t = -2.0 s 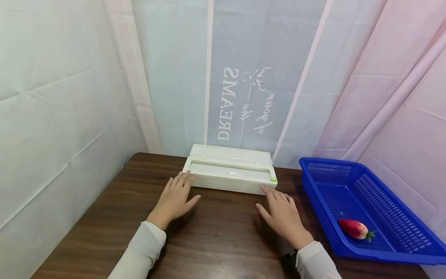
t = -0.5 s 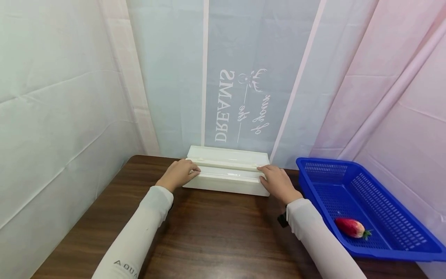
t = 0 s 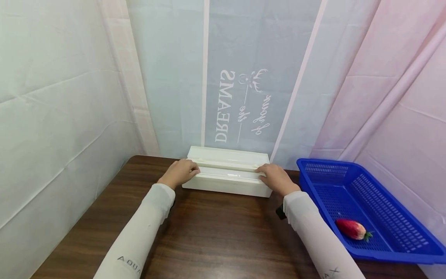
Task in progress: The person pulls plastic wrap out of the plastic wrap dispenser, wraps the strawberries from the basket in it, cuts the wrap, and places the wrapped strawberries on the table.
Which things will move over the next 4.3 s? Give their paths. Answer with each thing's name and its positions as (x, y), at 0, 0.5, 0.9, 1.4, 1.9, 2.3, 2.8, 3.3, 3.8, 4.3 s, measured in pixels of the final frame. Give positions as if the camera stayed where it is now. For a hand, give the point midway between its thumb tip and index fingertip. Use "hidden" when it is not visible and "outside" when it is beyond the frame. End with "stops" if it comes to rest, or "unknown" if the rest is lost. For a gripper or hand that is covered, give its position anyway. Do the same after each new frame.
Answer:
left hand: (201, 174) (201, 172) (202, 173) (201, 172) (202, 171) (201, 171) (202, 169) (201, 168) (201, 165) (200, 163)

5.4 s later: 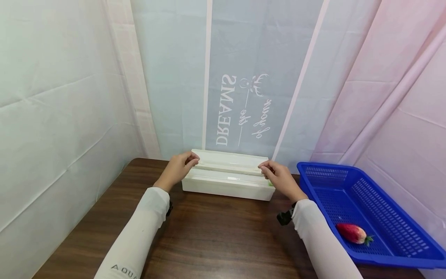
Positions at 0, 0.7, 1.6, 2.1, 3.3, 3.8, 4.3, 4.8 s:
clear plastic wrap sheet: (229, 170) (229, 169) (230, 167) (231, 166) (230, 163) (231, 161) stops
left hand: (201, 162) (200, 160) (200, 156) (200, 154) (199, 147) (199, 144) (200, 141) (200, 138)
right hand: (264, 169) (266, 167) (267, 162) (268, 159) (270, 154) (272, 151) (273, 149) (275, 147)

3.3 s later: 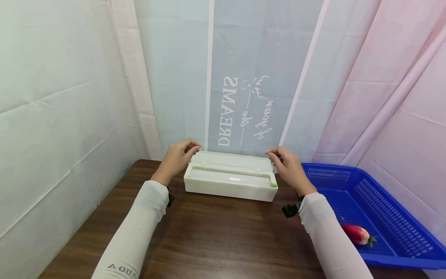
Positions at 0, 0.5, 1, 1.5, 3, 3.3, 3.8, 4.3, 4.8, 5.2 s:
clear plastic wrap sheet: (232, 164) (233, 162) (234, 161) (234, 159) (234, 156) (234, 155) (235, 154) (235, 152) stops
left hand: (201, 148) (201, 145) (202, 142) (202, 139) (201, 132) (201, 130) (202, 127) (201, 124) (201, 120) (200, 118)
right hand: (272, 154) (273, 152) (275, 149) (276, 147) (279, 140) (281, 139) (282, 135) (283, 132) (285, 129) (286, 126)

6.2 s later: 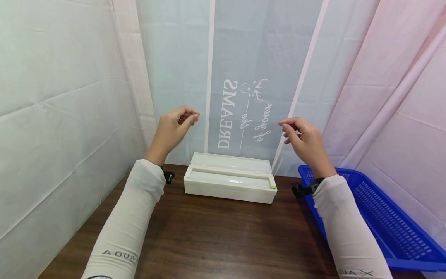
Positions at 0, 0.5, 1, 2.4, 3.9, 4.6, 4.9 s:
clear plastic wrap sheet: (236, 147) (235, 147) (235, 145) (236, 146) (236, 162) (238, 177) (238, 185)
left hand: (200, 114) (199, 113) (199, 110) (198, 111) (190, 141) (194, 154) (197, 163)
right hand: (287, 125) (288, 123) (289, 120) (292, 122) (303, 156) (297, 172) (293, 181)

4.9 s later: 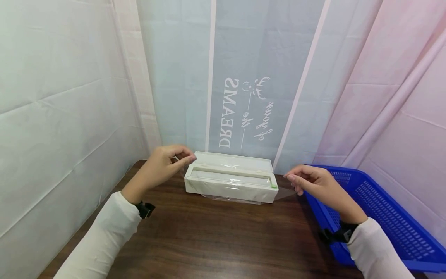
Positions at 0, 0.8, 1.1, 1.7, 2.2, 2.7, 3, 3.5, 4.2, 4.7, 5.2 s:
clear plastic wrap sheet: (238, 184) (235, 204) (233, 210) (229, 216) (228, 221) (230, 223) stops
left hand: (197, 162) (201, 199) (201, 216) (196, 235) (199, 228) (200, 217) (199, 200) (194, 186) (198, 190) (197, 193) (196, 194)
right hand: (294, 180) (287, 218) (284, 229) (279, 244) (274, 246) (273, 243) (268, 215) (273, 196) (269, 199) (272, 209) (279, 208)

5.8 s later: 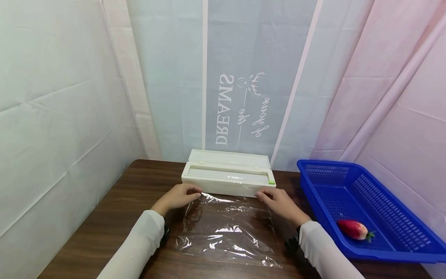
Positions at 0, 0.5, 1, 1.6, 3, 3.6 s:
left hand: (203, 195) (203, 197) (201, 197) (202, 195) (208, 196) (210, 201)
right hand: (260, 198) (260, 200) (260, 201) (261, 202) (270, 195) (292, 184)

